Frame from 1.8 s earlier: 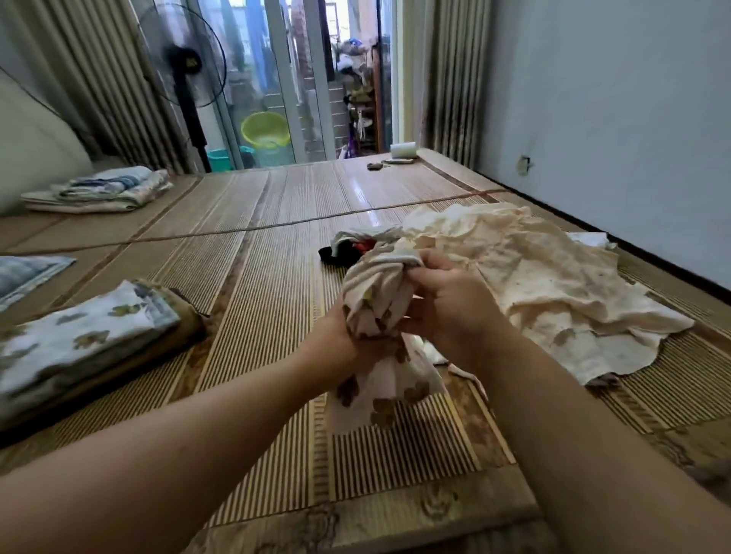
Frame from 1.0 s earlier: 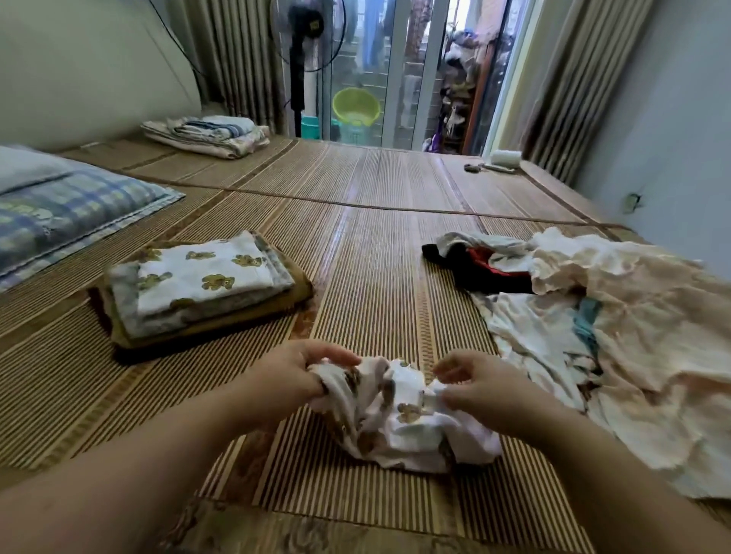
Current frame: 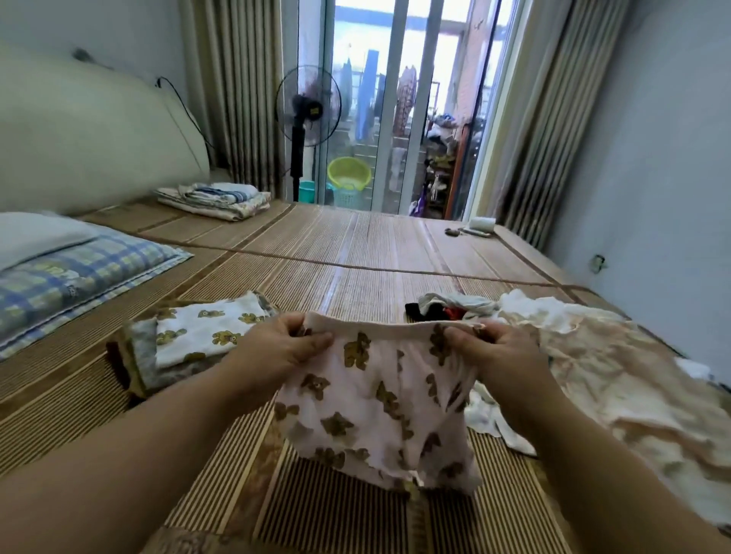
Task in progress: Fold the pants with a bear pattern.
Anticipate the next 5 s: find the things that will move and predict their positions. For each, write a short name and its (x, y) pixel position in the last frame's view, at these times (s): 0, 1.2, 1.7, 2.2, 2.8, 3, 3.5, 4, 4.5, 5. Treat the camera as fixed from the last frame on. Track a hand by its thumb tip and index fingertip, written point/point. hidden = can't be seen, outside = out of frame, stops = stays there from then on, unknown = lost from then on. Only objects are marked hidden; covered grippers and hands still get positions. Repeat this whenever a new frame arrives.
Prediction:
white bear-patterned pants: (383, 400) (408, 297) (437, 308) (397, 360) (391, 253) (360, 387) (354, 451) (351, 435) (355, 434) (360, 430)
left hand: (330, 338)/(337, 336) (460, 68)/(449, 95) (438, 120)/(431, 166) (408, 207)/(393, 211) (377, 223)/(362, 238) (359, 439)/(344, 442) outside (326, 517)/(332, 513) (318, 363)/(312, 377) (322, 357)/(323, 362)
right hand: (448, 331)/(441, 334) outside/(434, 96) (487, 73)/(459, 82) (471, 205)/(454, 213) (437, 240)/(416, 227) (423, 434)/(399, 430) outside/(399, 552) (410, 503)/(390, 494) (407, 475)/(389, 468) (410, 460)/(398, 452)

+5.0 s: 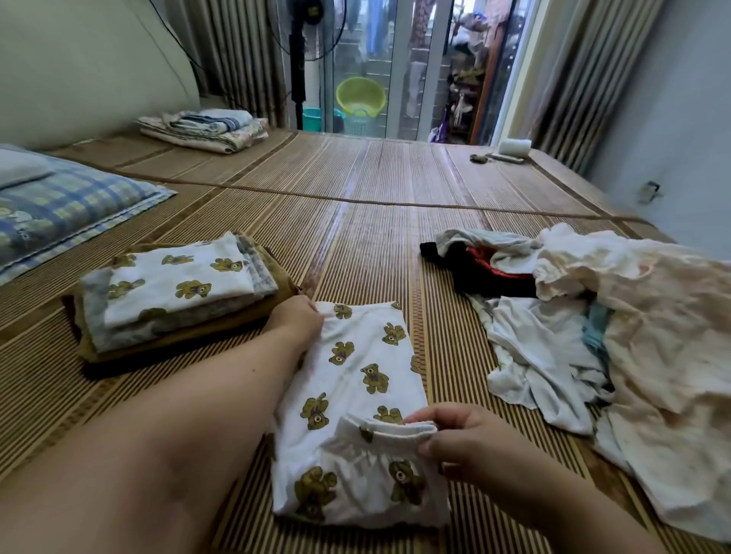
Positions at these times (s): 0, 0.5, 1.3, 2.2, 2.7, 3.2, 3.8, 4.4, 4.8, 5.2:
white bear-patterned pants: (356, 406) (346, 399) (373, 369) (468, 179) (468, 198) (412, 206) (384, 329) (382, 397) (380, 381) (378, 374)
left hand: (314, 312)/(316, 318) (304, 283)/(303, 286) (347, 363)/(367, 359) unknown
right hand: (416, 457)/(399, 451) (426, 468)/(405, 460) (447, 363)/(418, 344) unknown

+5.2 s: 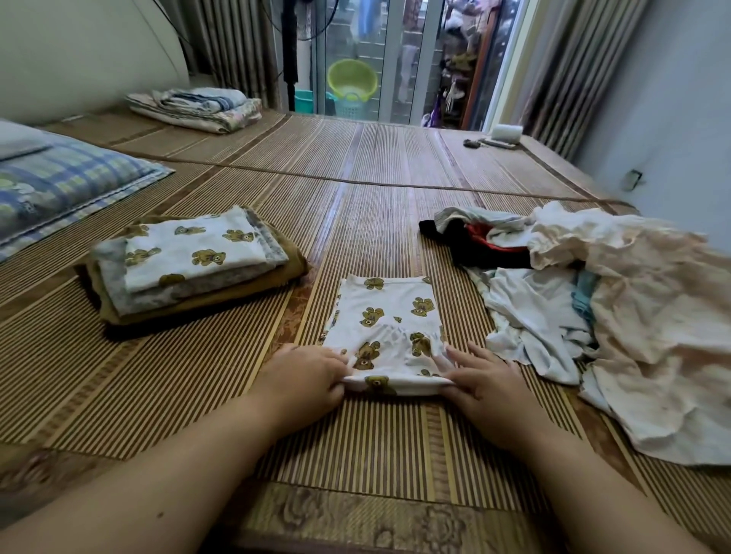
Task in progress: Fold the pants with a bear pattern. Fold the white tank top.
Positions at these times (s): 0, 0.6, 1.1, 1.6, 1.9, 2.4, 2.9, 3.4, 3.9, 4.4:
white bear-patterned pants: (386, 336) (377, 368) (366, 373) (369, 379) (295, 270) (213, 255) (177, 246) stops
white tank top: (533, 318) (533, 318) (533, 318) (533, 318) (533, 318) (533, 318) (533, 318) (533, 318) (537, 306) (585, 307)
left hand: (351, 378)/(362, 369) (331, 317)/(344, 337) (338, 376)/(296, 332) (330, 399)/(329, 339) (238, 287)/(224, 235) (185, 240)/(150, 215) (257, 275)/(243, 236) (532, 435)/(529, 362) (551, 349)/(555, 325) (616, 284)/(619, 303)
right hand: (436, 380)/(424, 368) (439, 303)/(424, 319) (389, 372)/(409, 366) (395, 385)/(389, 344) (305, 251)/(303, 206) (214, 235)/(219, 211) (276, 274)/(286, 215) (540, 374)/(547, 338) (597, 375)/(592, 361) (593, 328)/(625, 302)

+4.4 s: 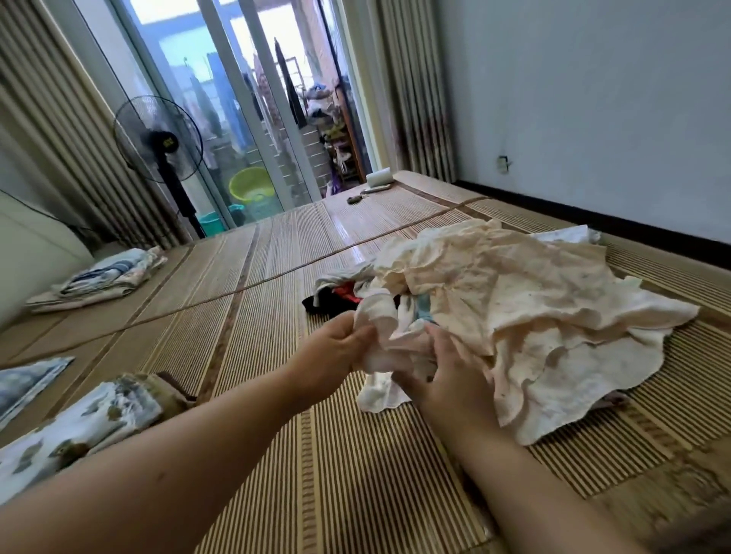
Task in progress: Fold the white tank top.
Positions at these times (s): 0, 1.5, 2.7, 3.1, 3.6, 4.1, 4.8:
white tank top: (391, 343) (89, 500) outside outside (145, 361) (234, 421) (241, 474)
left hand: (374, 325)/(385, 339) outside outside unknown
right hand: (389, 365)/(420, 322) (158, 137)/(149, 127) outside outside outside (277, 222)/(285, 228) (322, 466)/(323, 442)

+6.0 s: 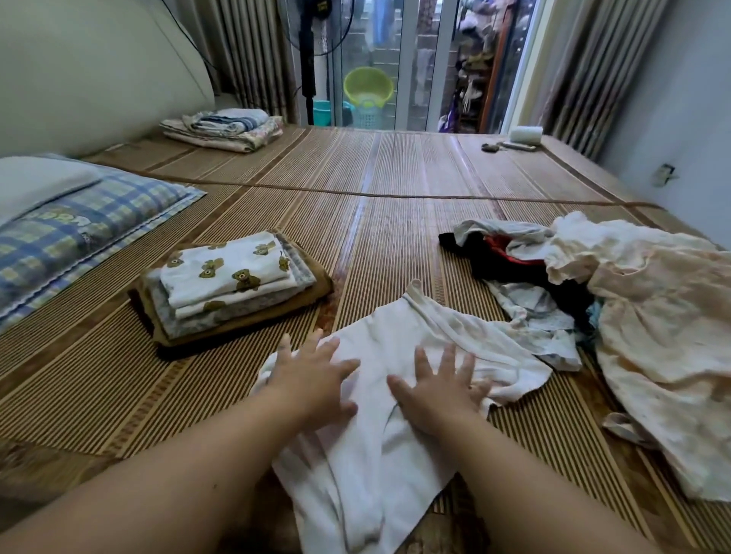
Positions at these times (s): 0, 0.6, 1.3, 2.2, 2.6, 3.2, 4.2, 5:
white tank top: (383, 406) (399, 373) (405, 348) (402, 354) (400, 368) (392, 379) (387, 408) (389, 396)
left hand: (361, 402)/(358, 357) (381, 346)/(373, 305) (379, 346)/(370, 306) (376, 346)/(366, 307) (376, 345)/(365, 308) (374, 356)/(355, 324) (293, 445)/(290, 453) (298, 465)/(326, 448)
right hand: (391, 374)/(419, 344) (350, 279)/(371, 266) (383, 265)/(390, 253) (358, 292)/(372, 273) (365, 311)/(381, 288) (395, 344)/(408, 313) (484, 475)/(489, 470) (484, 475)/(458, 451)

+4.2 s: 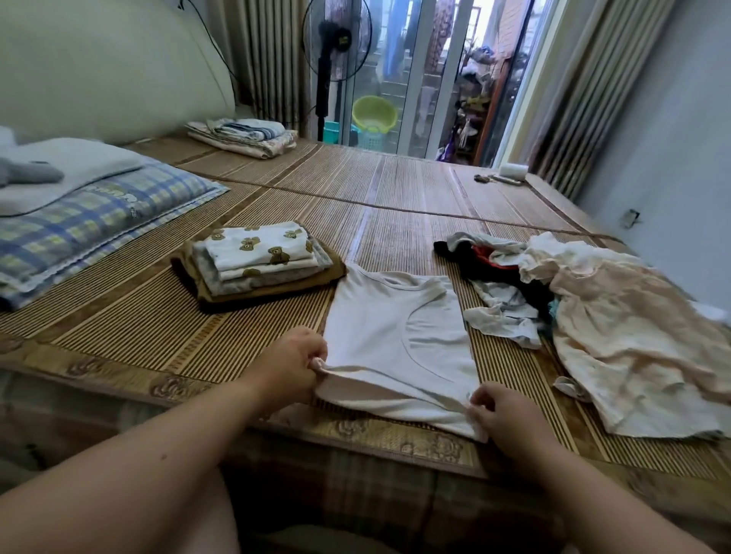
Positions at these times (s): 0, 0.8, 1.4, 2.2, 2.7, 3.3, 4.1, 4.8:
white tank top: (394, 348) (394, 344) (396, 347) (399, 335) (403, 338) (392, 348) (395, 345) (332, 255)
left hand: (322, 369)/(323, 369) (323, 387)/(343, 380) (319, 406)/(324, 402) (303, 362)/(309, 353) (338, 285)/(347, 282) (352, 321)/(324, 280) (348, 327)/(352, 305) (292, 235)/(281, 198)
right hand: (462, 406)/(466, 401) (462, 405)/(443, 392) (472, 424)/(468, 426) (508, 373)/(491, 378) (476, 285)/(469, 295) (436, 319)/(464, 316) (435, 327)/(454, 305) (390, 239)/(385, 213)

